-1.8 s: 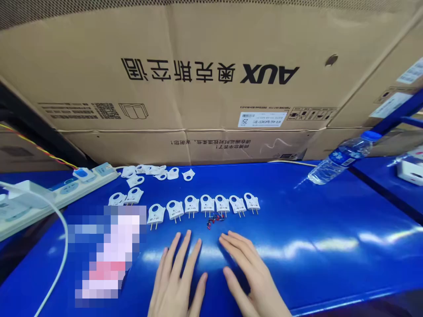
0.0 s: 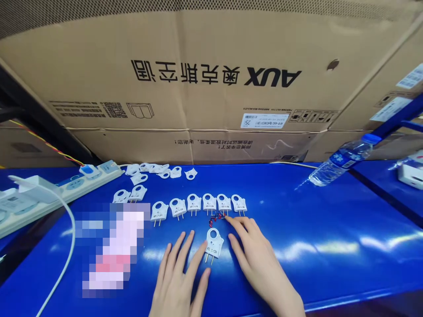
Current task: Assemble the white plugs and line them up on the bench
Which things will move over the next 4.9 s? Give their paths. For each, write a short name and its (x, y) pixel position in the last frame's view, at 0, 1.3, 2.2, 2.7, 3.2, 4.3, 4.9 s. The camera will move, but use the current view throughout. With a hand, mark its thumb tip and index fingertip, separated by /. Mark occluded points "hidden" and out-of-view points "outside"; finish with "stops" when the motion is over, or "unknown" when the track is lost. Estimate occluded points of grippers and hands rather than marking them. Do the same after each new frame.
white plug with ring: (213, 243) (208, 251) (218, 257) (215, 258) stops
tiny red component: hidden (226, 236) (223, 245) (217, 254) hidden hidden hidden
left hand: (203, 265)/(206, 239) (195, 266)/(203, 252) (207, 270)/(211, 261) (205, 266)/(207, 255) (208, 269)/(207, 250) (209, 271)/(207, 253) (209, 269)/(208, 253)
right hand: (233, 234)/(224, 217) (233, 239)/(227, 240) (230, 242)/(222, 244) (223, 249)/(216, 254) (220, 253)/(211, 255) (221, 256)/(214, 258) (221, 258)/(213, 257)

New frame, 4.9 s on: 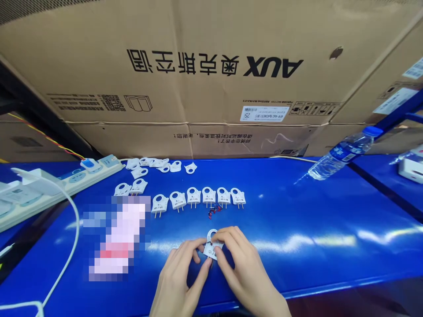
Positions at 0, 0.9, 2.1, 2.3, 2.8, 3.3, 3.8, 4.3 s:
white plug with ring: (212, 246) (248, 225) (253, 199) stops
white plug with ring: (238, 196) (238, 196) (237, 209) (229, 231) (213, 241) (213, 241) (209, 241) (212, 246)
tiny red component: hidden hidden hidden hidden hidden hidden (225, 230) (215, 241)
right hand: (219, 246)/(211, 246) (253, 235)/(251, 235) (244, 223)/(240, 217) (235, 247)/(230, 243) (230, 229)/(219, 212) (229, 230)/(220, 220) (230, 235)/(223, 236) (220, 241)/(214, 240)

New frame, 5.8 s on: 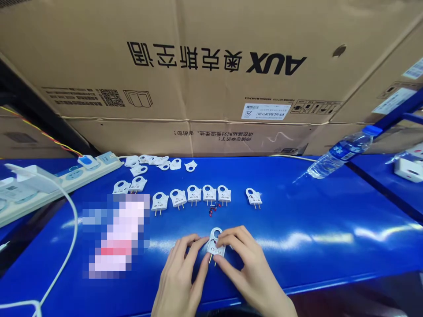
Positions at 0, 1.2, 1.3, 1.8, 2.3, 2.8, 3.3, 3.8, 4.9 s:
white plug with ring: (216, 243) (238, 196) stops
white plug with ring: (224, 194) (224, 194) (224, 194) (225, 204) (212, 232) (210, 234) (216, 236) (217, 239) (218, 240)
right hand: (218, 254)/(215, 250) (240, 200)/(239, 198) (237, 202)/(233, 195) (233, 211)/(230, 209) (218, 246)/(218, 240) (224, 228)/(217, 223) (227, 225)/(220, 227) (221, 237)/(219, 240) (219, 245)/(217, 237)

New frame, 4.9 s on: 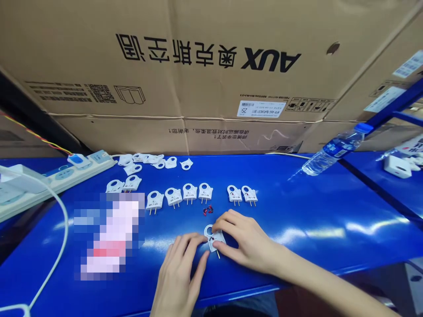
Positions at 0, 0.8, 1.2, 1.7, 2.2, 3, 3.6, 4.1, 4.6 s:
white plug with ring: (213, 238) (214, 236) (214, 235) (214, 235) (215, 234) (222, 195) stops
white plug with ring: (206, 191) (206, 191) (206, 191) (206, 191) (206, 191) (206, 191) (206, 191) (204, 191) (206, 218)
left hand: (205, 252)/(207, 242) (205, 253)/(213, 233) (206, 252)/(208, 235) (206, 251)/(209, 238) (207, 253)/(209, 236) (206, 254)/(209, 238) (205, 253)/(208, 239) (205, 253)/(208, 239) (201, 250)/(201, 236)
right hand: (214, 243)/(212, 235) (212, 249)/(216, 238) (213, 250)/(213, 235) (212, 249)/(212, 234) (224, 245)/(218, 236) (227, 202)/(225, 200) (224, 198)/(222, 194) (209, 199)/(209, 195) (213, 226)/(210, 224)

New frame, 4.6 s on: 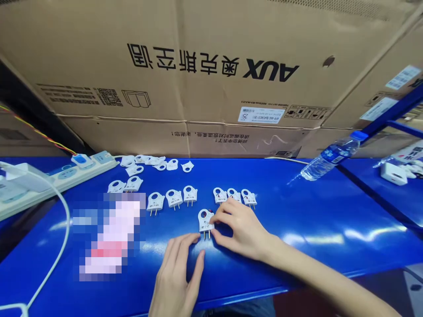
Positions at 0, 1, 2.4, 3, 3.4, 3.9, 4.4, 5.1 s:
white plug with ring: (206, 220) (206, 233) (208, 237) stops
right hand: (213, 228)/(210, 226) (214, 221)/(208, 216) (214, 231)/(204, 232) (207, 233)/(205, 236) (209, 232)/(206, 237) (209, 232)/(209, 236) (209, 232)/(207, 234) (211, 237)/(209, 235)

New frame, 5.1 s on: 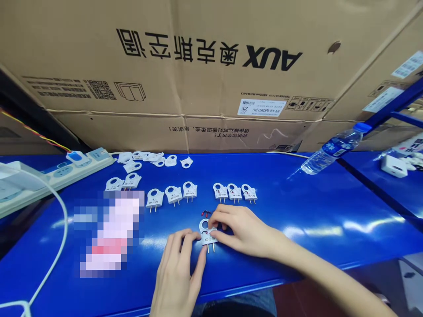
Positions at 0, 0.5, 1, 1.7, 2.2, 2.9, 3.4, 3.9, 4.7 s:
white plug with ring: (208, 232) (207, 233) (208, 233) (205, 196) (206, 194) stops
white plug with ring: (190, 189) (190, 189) (190, 189) (190, 189) (190, 189) (190, 189) (189, 190) (199, 227) (203, 229)
left hand: (202, 246)/(201, 237) (202, 247)/(203, 233) (203, 246)/(203, 233) (203, 246)/(201, 231) (202, 246)/(202, 232) (202, 247)/(202, 232) (202, 248)/(201, 231) (196, 244)/(194, 230) (194, 244)/(199, 233)
right hand: (212, 232)/(209, 231) (215, 245)/(214, 237) (216, 243)/(215, 237) (210, 203)/(212, 201) (211, 200)/(212, 198) (208, 200)/(209, 194) (194, 196)/(194, 194) (206, 238)/(203, 232) (218, 216)/(214, 217)

